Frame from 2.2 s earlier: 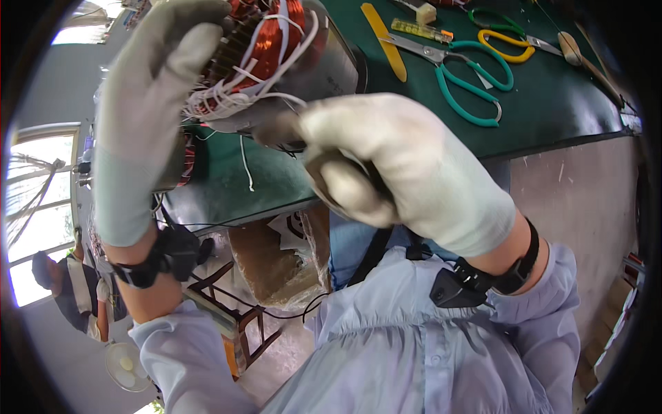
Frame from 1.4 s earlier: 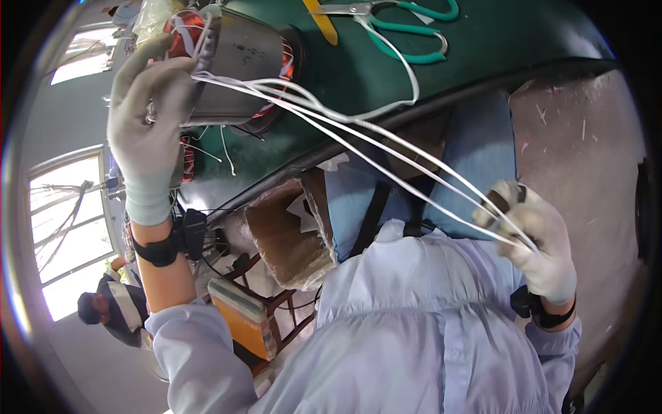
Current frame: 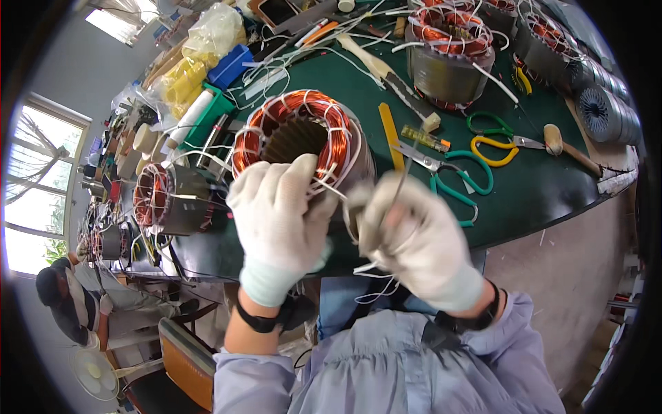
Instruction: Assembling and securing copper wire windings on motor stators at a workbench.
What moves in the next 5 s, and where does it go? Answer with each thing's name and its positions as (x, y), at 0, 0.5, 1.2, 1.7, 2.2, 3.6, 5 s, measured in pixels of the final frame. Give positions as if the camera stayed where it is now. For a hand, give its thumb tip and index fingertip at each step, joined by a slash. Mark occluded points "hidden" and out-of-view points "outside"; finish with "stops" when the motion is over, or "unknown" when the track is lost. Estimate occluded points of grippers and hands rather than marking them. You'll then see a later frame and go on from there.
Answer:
motor stator with copper windings: (302, 150) (299, 176) (321, 186) (310, 171) (310, 171) (324, 178) (320, 177)
white lacing cord: (336, 194) (423, 219) (333, 219) (399, 253) (353, 215) (433, 200) (415, 233)
thin metal lacing needle: (396, 195) (377, 235) (356, 276) hidden hidden hidden hidden
left hand: (330, 191)/(313, 159) (282, 192)/(266, 179) (307, 149)/(304, 133) (220, 155)/(238, 125) (370, 289)/(392, 277) (292, 190)/(281, 172) (299, 246)/(303, 228)
right hand: (390, 225)/(369, 240) (587, 277)/(584, 263) (353, 237)/(315, 244) (369, 267)/(342, 224) (560, 259)/(555, 240) (573, 274)/(573, 258) (571, 244)/(566, 235)

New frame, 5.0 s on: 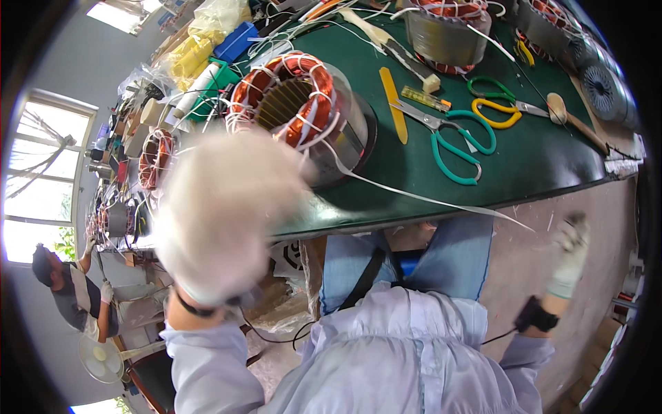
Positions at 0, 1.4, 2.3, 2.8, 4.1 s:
motor stator with copper windings: (302, 116) (291, 126) (283, 117) (292, 112) (290, 119)
white lacing cord: (414, 196) (413, 214) (338, 130) (348, 149) (444, 220)
left hand: (282, 187)/(285, 166) (287, 157)/(270, 133) (131, 81)/(137, 52) (289, 146)/(270, 114) (276, 143)/(282, 124)
right hand: (579, 224)/(574, 214) (604, 281)/(608, 265) (392, 156)/(342, 143) (424, 190)/(422, 213) (598, 276)/(601, 265)

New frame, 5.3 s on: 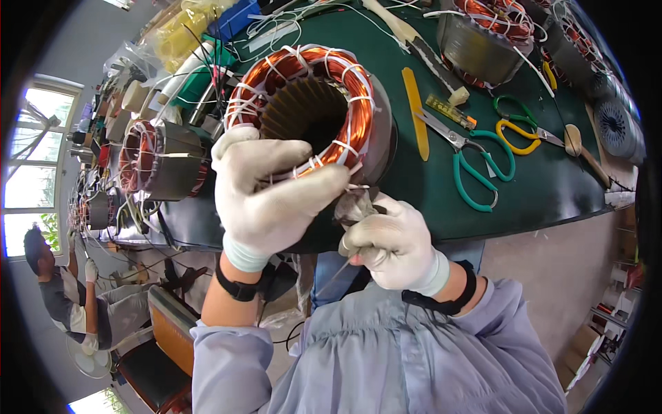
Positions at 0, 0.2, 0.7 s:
motor stator with copper windings: (310, 119) (333, 116) (317, 124)
white lacing cord: (357, 186) (360, 168) (402, 232)
left hand: (324, 183)/(330, 169) (346, 165)/(323, 131) (288, 166)/(269, 134)
right hand: (336, 260)/(347, 248) (328, 236)/(338, 231) (581, 325)/(581, 318)

